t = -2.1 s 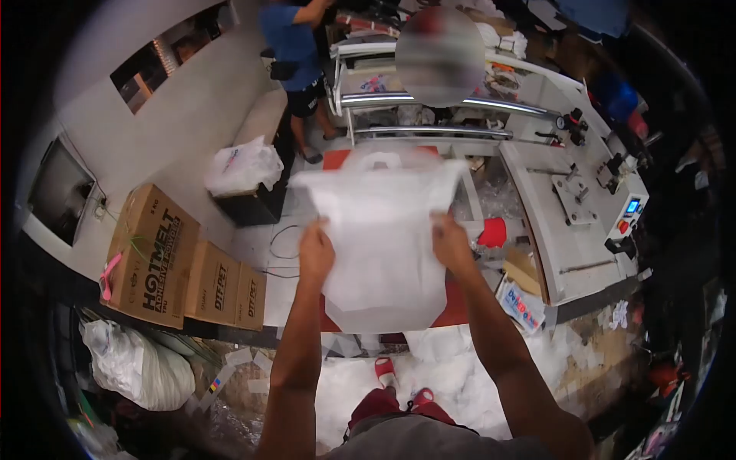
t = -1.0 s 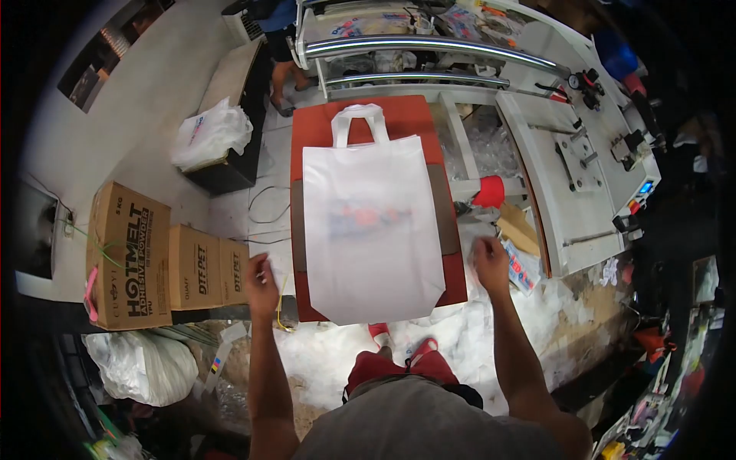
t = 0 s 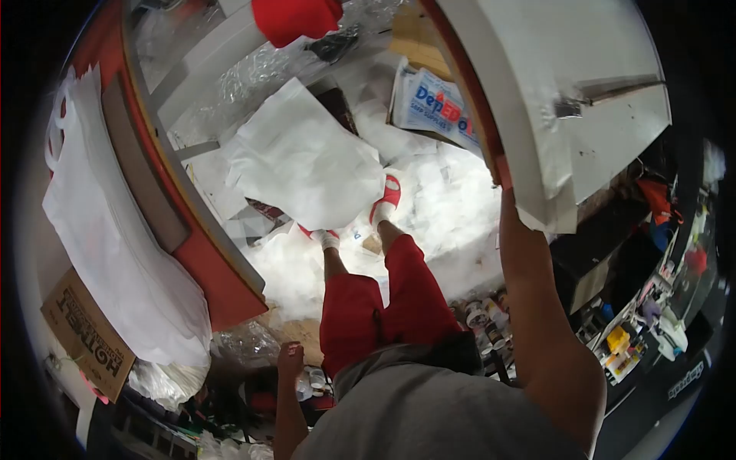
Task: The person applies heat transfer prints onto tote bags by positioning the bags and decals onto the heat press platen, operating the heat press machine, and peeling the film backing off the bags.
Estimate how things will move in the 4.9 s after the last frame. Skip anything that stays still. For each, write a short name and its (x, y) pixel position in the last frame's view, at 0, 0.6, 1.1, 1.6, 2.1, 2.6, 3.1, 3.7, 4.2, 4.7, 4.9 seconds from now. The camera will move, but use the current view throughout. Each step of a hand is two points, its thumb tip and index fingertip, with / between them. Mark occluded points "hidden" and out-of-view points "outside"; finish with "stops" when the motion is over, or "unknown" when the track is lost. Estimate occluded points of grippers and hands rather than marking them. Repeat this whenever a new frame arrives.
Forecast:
DepED logo transfer film: hidden (450, 109) (467, 101) (299, 368) (90, 284) (93, 262) (94, 259) (94, 259) (94, 259) hidden hidden
sliding heat press head: (558, 75) (558, 75) (558, 75) (558, 75) (558, 75) (558, 75) (558, 75) hidden hidden (59, 215) (62, 215)
left hand: (299, 345)/(297, 342) (302, 349)/(302, 348) (302, 340)/(300, 337) (242, 393)/(251, 383) (72, 301)/(64, 293) (74, 281)/(70, 274) (162, 342)/(164, 341) (231, 347)/(234, 347) (275, 331)/(277, 330) (369, 357)/(372, 354) (390, 357)/(392, 356)
right hand: (490, 145)/(501, 137) (485, 117)/(496, 106) (501, 120)/(506, 111) (306, 354)/(301, 352) (70, 250)/(56, 222) (79, 231)/(62, 189) unknown

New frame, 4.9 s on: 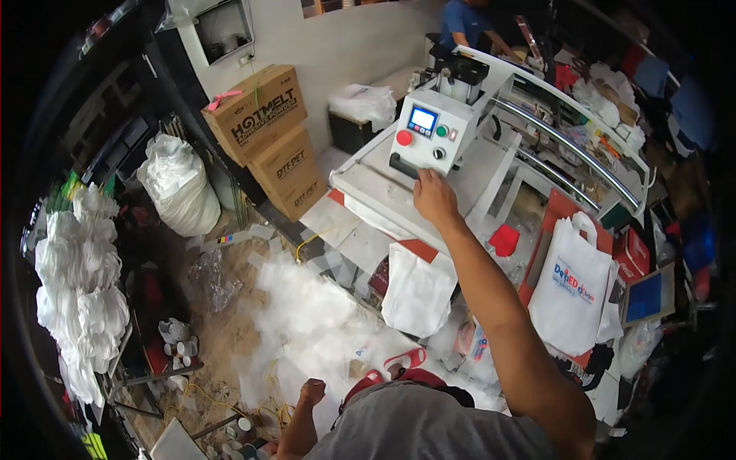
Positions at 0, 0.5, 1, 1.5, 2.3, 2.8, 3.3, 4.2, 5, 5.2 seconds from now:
DepED logo transfer film: (573, 283) (573, 283) (571, 285) (568, 284) (558, 265) (386, 388) hidden hidden hidden hidden
left hand: (322, 384)/(323, 387) (330, 422)/(328, 419) (418, 364)/(415, 363) (400, 391)/(398, 387) (341, 385)/(342, 384) (332, 385)/(332, 384) (326, 454)/(325, 457) (341, 417)/(340, 418) (390, 388)/(387, 389) (376, 402)/(373, 403)
right hand: (418, 182)/(422, 170) (505, 319)/(506, 312) (600, 301)/(602, 297) (589, 300)/(591, 299) (564, 250)/(576, 252) (448, 320)/(448, 323) (433, 304)/(451, 305) (432, 309)/(448, 309) (420, 300)/(435, 308) (420, 301)/(432, 305)

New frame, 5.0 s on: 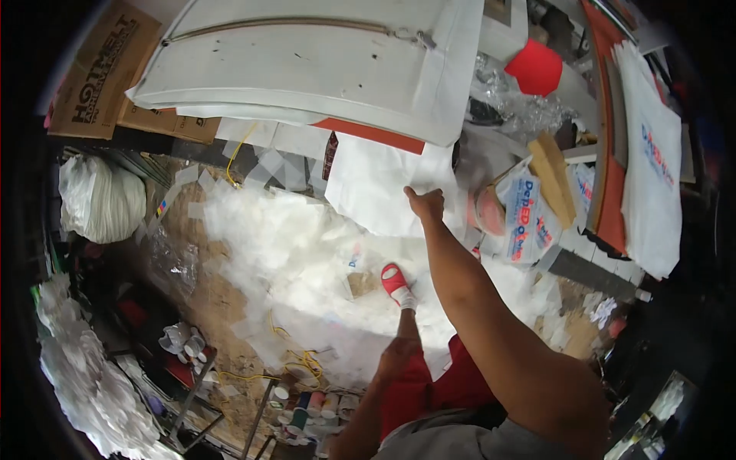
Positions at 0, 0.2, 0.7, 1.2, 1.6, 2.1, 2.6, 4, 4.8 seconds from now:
white tote bag: (391, 184) (389, 182) (411, 266) (449, 314) (516, 316) (498, 356) outside (668, 175) (649, 228)
left hand: (410, 342)/(405, 339) (397, 361)/(394, 358) (328, 320)/(367, 310) (400, 336)/(393, 328) (419, 361)/(426, 340) (394, 374)/(374, 363) outside (649, 157)/(650, 135) (643, 156)/(642, 135)
right hand: (407, 187)/(435, 190) (407, 186)/(428, 187) (475, 287)/(463, 263) (482, 310)/(481, 293) (515, 338)/(514, 308) (535, 418)/(541, 376) outside/(603, 435) (684, 206)/(682, 196) (680, 240)/(676, 236)

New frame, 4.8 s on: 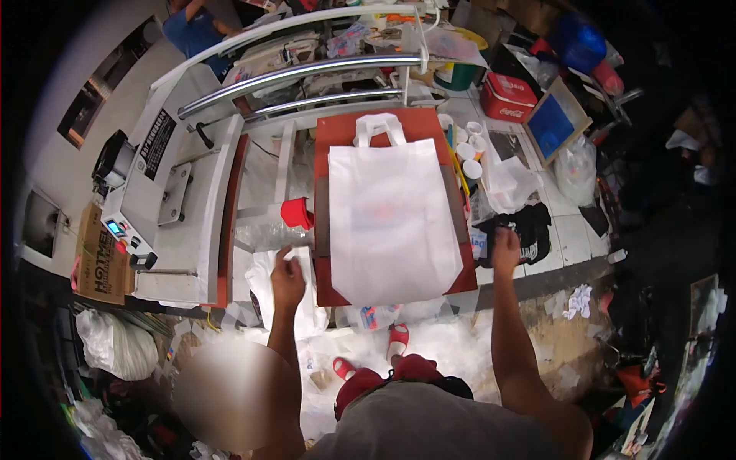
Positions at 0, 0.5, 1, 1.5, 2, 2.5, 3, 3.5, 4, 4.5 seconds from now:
DepED logo transfer film: hidden hidden (368, 296) (373, 289) (373, 289) (371, 287) (376, 297) (340, 367) (382, 222) (390, 207)
left hand: (295, 259)/(291, 248) (301, 418)/(299, 417) (295, 439)/(296, 439) (289, 428)/(290, 429) (287, 426)/(288, 427) (292, 424)/(293, 425) (298, 424)/(298, 424) (331, 369)/(329, 353) (338, 219)/(326, 205) (342, 216)/(336, 202)
right hand: (498, 232)/(497, 231) (390, 315)/(398, 313) (375, 321)/(381, 329) (399, 305)/(404, 308) (394, 299)/(405, 289) (392, 297)/(401, 294) (400, 296)/(406, 296) (355, 359)/(353, 356) (430, 198)/(434, 190) (439, 203)/(442, 188)

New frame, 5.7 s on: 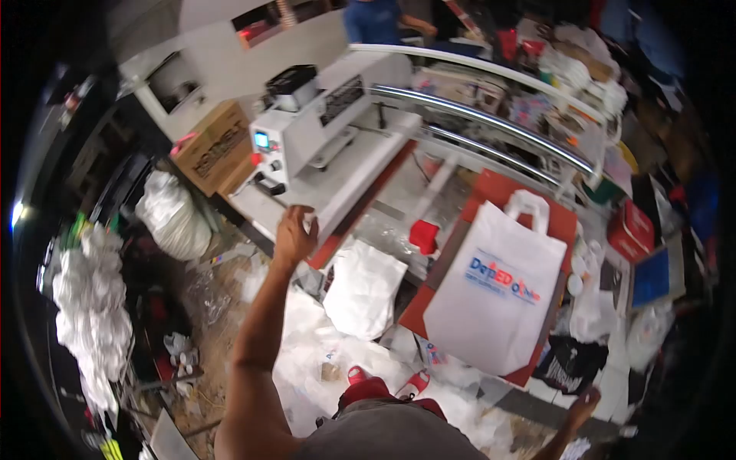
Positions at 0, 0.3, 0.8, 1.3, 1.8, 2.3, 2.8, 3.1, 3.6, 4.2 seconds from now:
DepED logo transfer film: hidden hidden hidden (303, 189) (303, 189) (303, 189) (299, 185) (312, 189) (216, 235) hidden
sliding heat press head: (316, 161) (317, 159) (328, 180) (342, 210) (415, 242) (451, 231) (437, 220) (437, 220) (437, 220) (486, 249)
left hand: (315, 217)/(311, 206) (282, 187)/(277, 181) (293, 231)/(288, 233) (257, 365)/(255, 368) (245, 319)/(246, 321) (247, 296)/(250, 300) (231, 264)/(233, 268) (222, 281)/(223, 284) (232, 266)/(234, 267) (242, 283)/(243, 286)
right hand: (588, 386)/(592, 385) (571, 422)/(571, 424) (562, 364)/(563, 362) (353, 303)/(355, 300) (363, 270)/(371, 267) (408, 290)/(415, 286) (320, 191)/(330, 188) (338, 190)/(346, 189) (251, 241)/(257, 243) (470, 300)/(475, 316)

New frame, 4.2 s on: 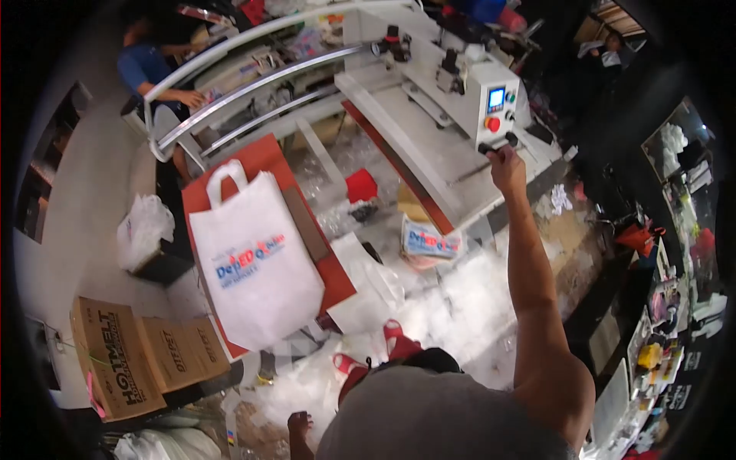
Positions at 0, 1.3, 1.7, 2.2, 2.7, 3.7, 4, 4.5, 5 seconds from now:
white tote bag: (366, 282) (358, 281) (360, 402) outside (433, 420) (374, 453) (387, 422) (372, 400) (169, 320)
left hand: (303, 409)/(305, 409) (382, 428)/(382, 427) (331, 439)/(339, 430) outside outside (359, 459)/(354, 450) (354, 440)/(350, 432) (318, 421)/(322, 416) (93, 362)/(72, 344)
right hand: (490, 150)/(500, 154) (369, 292)/(376, 288) (380, 411)/(383, 410) outside (427, 432)/(424, 413) outside (433, 447)/(426, 430) (420, 398)/(411, 379) (240, 238)/(230, 146)

